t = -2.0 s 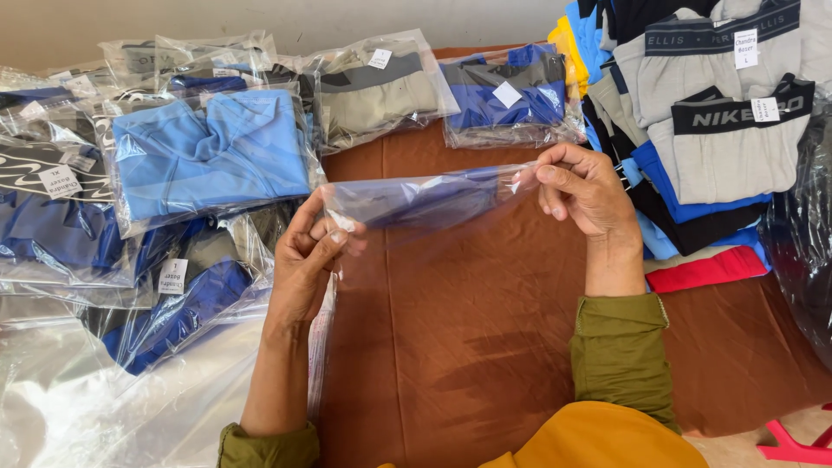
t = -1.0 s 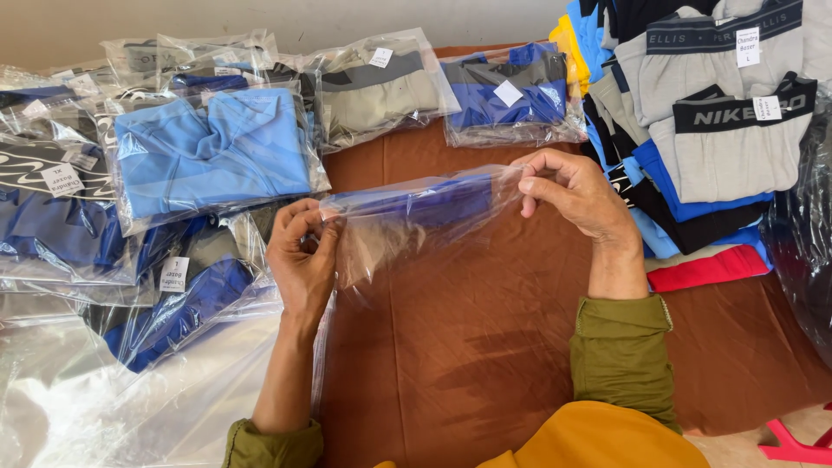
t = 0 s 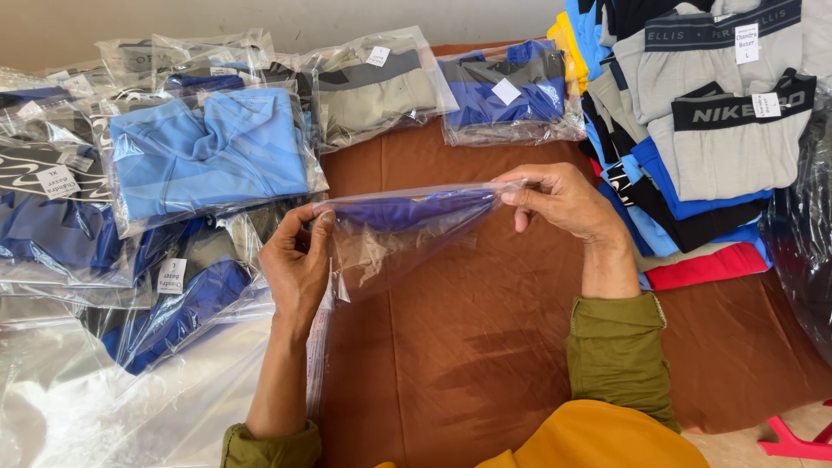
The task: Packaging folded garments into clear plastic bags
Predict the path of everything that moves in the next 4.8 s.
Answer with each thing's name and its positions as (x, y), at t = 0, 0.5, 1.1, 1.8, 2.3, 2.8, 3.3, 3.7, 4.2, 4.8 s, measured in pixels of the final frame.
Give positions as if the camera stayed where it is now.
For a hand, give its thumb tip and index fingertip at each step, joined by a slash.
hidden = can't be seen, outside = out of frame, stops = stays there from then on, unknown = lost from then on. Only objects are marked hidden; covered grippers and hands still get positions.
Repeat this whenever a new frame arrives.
bagged blue boxers with black waistband: (413, 218) (419, 157) (437, 223) stops
left hand: (325, 216)/(325, 213) (347, 222)/(347, 219) (370, 238)/(360, 216) (411, 252)/(384, 210) (434, 277)/(406, 225) (434, 277)/(408, 225) (435, 281)/(415, 223) (439, 281)/(420, 232) (436, 281)/(415, 223) (428, 271)/(409, 225)
right hand: (503, 198)/(492, 185) (523, 176)/(514, 162) (526, 214)/(516, 207) (507, 199)/(509, 187) (452, 219)/(462, 174) (449, 222)/(459, 173) (464, 234)/(471, 172) (451, 249)/(453, 189) (460, 231)/(463, 179) (456, 232)/(453, 176)

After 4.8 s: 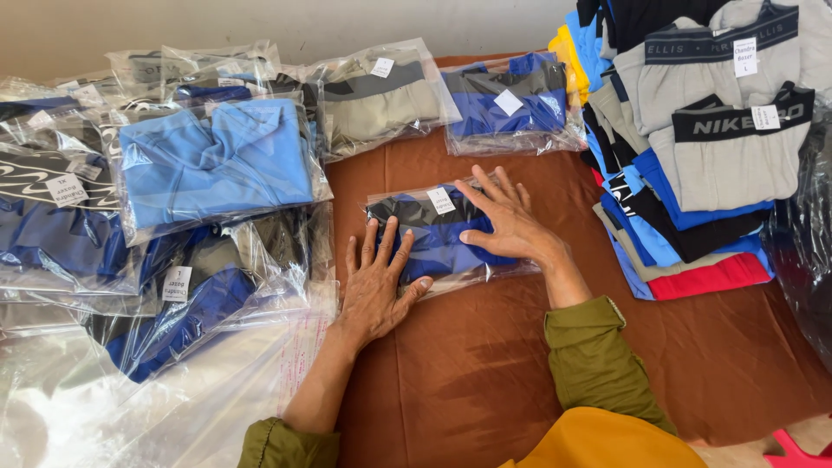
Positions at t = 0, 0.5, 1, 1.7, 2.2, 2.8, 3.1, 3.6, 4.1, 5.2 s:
bagged blue boxers with black waistband: (445, 234) (443, 233) (444, 234) (446, 235) (445, 240) (455, 263) (456, 264) (468, 283) (468, 291) (468, 291)
bagged blue boxers with gray waistband: (510, 104) (510, 104) (510, 104) (510, 104) (510, 104) (510, 104) (506, 107) (488, 167) (455, 201) (432, 203)
left hand: (431, 280)/(412, 234) (430, 282)/(413, 239) (432, 283)/(414, 238) (433, 284)/(409, 230) (390, 261)/(372, 239) (390, 257)/(378, 269) (390, 265)/(380, 224) (397, 279)/(397, 261) (401, 258)/(385, 237) (368, 249)/(369, 244)
right hand: (459, 241)/(456, 186) (428, 262)/(424, 212) (456, 241)/(457, 182) (477, 222)/(482, 178) (493, 215)/(508, 208) (560, 172)/(576, 148) (550, 171)/(557, 155) (530, 198)/(527, 183) (517, 214)/(520, 223) (516, 206)/(513, 206)

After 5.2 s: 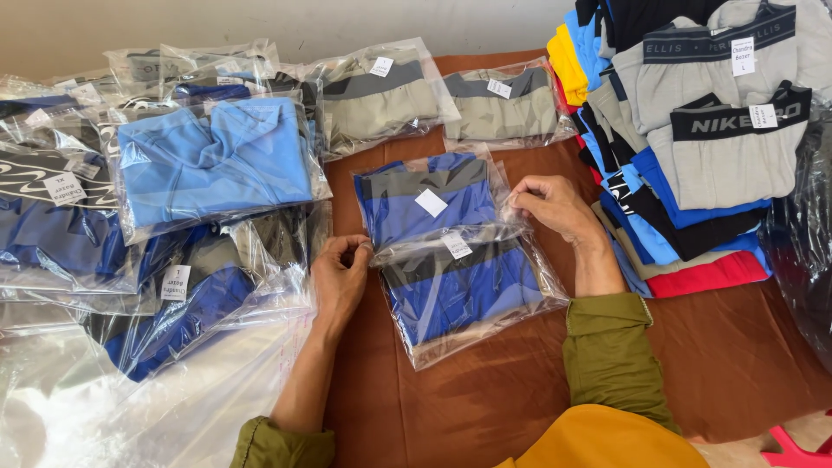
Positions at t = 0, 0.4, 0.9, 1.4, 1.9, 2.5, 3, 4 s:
bagged blue boxers with gray waistband: (430, 202) (431, 202) (429, 201) (422, 209) (417, 210) (421, 223) (422, 224) (428, 217)
left hand: (367, 247)/(368, 243) (375, 249)/(372, 248) (365, 243)/(368, 242) (344, 225)/(352, 224) (317, 219)/(343, 211) (365, 267)/(347, 225) (365, 248)/(365, 263) (371, 263)/(372, 269)
right hand: (514, 204)/(511, 204) (515, 192)/(511, 181) (498, 185)/(495, 184) (499, 186)/(486, 169) (536, 185)/(521, 134) (562, 203)/(529, 185) (504, 231)/(505, 232) (511, 228)/(511, 234)

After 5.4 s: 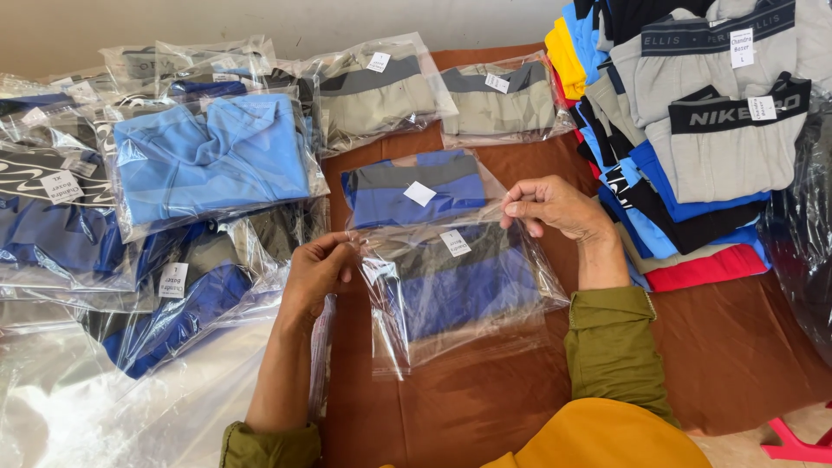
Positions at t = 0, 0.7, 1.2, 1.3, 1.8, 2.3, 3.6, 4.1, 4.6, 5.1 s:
bagged blue boxers with gray waistband: (420, 204) (422, 205) (427, 211) (427, 210) (426, 211) (425, 211) (432, 189) (434, 213) (428, 201) (426, 203)
left hand: (354, 248)/(359, 236) (356, 233)/(368, 249) (359, 230)/(364, 241) (360, 236)/(365, 238) (364, 254)/(366, 247) (364, 263)/(363, 255) (372, 244)/(369, 244) (384, 258)/(371, 269) (380, 238)/(359, 234) (372, 243)/(357, 236)
right hand: (506, 214)/(501, 210) (510, 213)/(506, 215) (507, 204)/(508, 216) (504, 197)/(506, 213) (512, 222)/(513, 226) (508, 223)/(505, 218) (523, 197)/(525, 191) (518, 224)/(521, 225) (497, 202)/(503, 197) (496, 202)/(499, 198)

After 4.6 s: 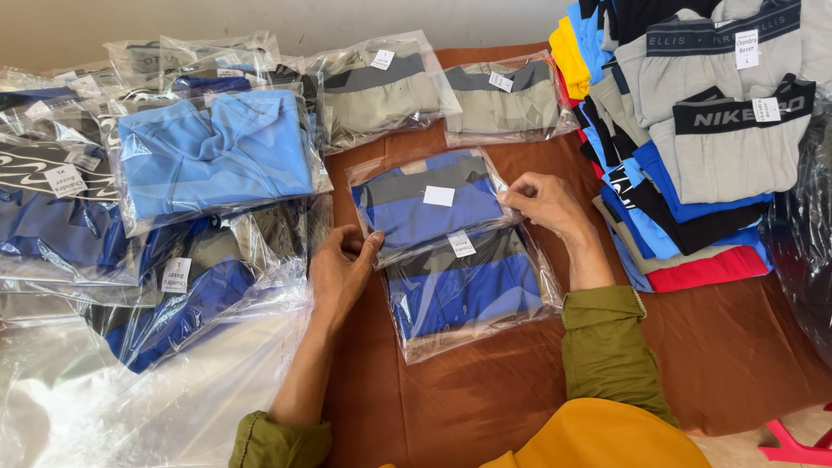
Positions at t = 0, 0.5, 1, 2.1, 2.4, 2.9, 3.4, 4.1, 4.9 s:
bagged blue boxers with black waistband: (467, 286) (467, 286) (467, 286) (467, 286) (467, 286) (467, 286) (467, 286) (463, 283) (445, 212)
bagged blue boxers with gray waistband: (430, 200) (428, 202) (429, 206) (501, 127) (508, 112) (508, 107) (508, 104) (502, 97) (502, 97)
left hand: (382, 236)/(361, 232) (374, 241)/(359, 234) (375, 236)/(371, 232) (409, 253)/(398, 213) (407, 252)/(399, 217) (409, 254)/(404, 224) (408, 255)/(405, 228) (407, 250)/(406, 230) (374, 237)/(335, 215)
right hand: (500, 201)/(506, 197) (498, 202)/(501, 197) (498, 195)/(496, 188) (542, 159)/(554, 147) (554, 158)/(573, 135) (554, 154)/(565, 143) (559, 145)/(570, 138) (543, 149)/(560, 132) (493, 176)/(499, 171)

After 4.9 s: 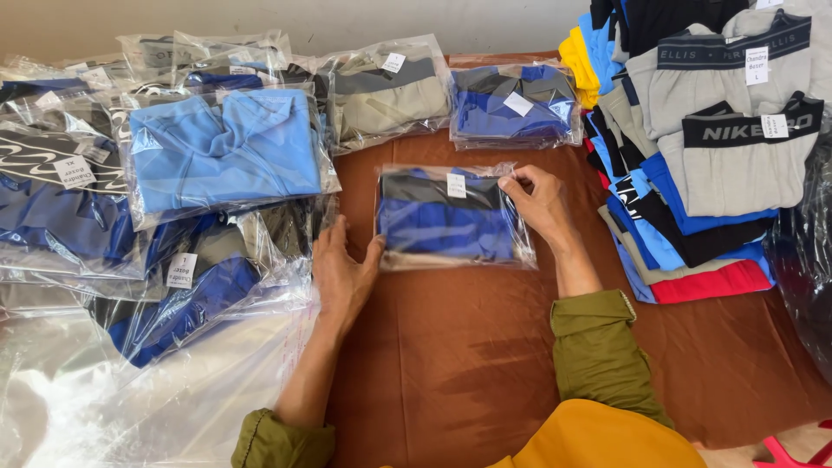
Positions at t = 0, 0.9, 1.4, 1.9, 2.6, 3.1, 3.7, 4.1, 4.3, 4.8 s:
bagged blue boxers with black waistband: (451, 217) (437, 203) (423, 199) (424, 200) (432, 207) (509, 99) (514, 110) (514, 101) stops
left hand: (379, 239)/(341, 217) (393, 247)/(370, 232) (405, 249)/(386, 226) (423, 258)/(400, 228) (437, 273)/(421, 248) (438, 283)/(436, 258) (440, 286)/(438, 259) (440, 286)/(439, 258) (441, 285)/(439, 258) (432, 271)/(433, 249)
right hand: (499, 182)/(505, 178) (509, 207)/(527, 232) (474, 210)/(472, 200) (467, 185)/(481, 194) (462, 201)/(460, 168) (531, 123)/(549, 102) (524, 136)/(544, 135) (533, 135)/(540, 136) (538, 148)/(559, 158) (524, 148)/(532, 135)

